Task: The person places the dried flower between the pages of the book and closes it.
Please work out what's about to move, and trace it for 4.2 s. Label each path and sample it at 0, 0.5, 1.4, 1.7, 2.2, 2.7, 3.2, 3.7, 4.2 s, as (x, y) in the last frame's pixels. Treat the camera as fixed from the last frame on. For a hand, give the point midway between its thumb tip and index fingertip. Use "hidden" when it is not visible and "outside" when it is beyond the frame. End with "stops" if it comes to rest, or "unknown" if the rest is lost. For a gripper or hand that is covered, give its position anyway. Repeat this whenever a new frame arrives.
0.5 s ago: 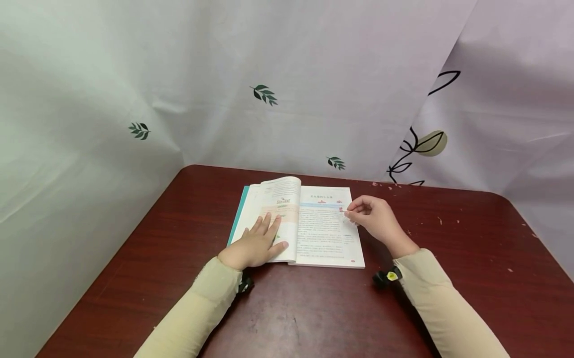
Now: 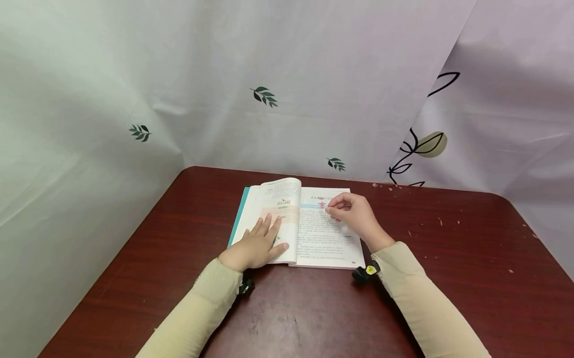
small pink dried flower: (322, 205) (310, 205) (305, 210) stops
right hand: (325, 210) (312, 207) (307, 211) (308, 209) (313, 209) (297, 240) (284, 249) (288, 244) (290, 241)

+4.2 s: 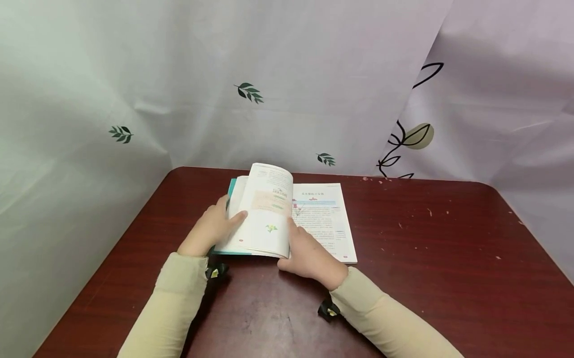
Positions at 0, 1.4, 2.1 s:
book with teal illustrated cover: (288, 218) (309, 219) (318, 217)
left hand: (229, 204) (274, 206) (301, 245)
right hand: (280, 239) (294, 217) (334, 193)

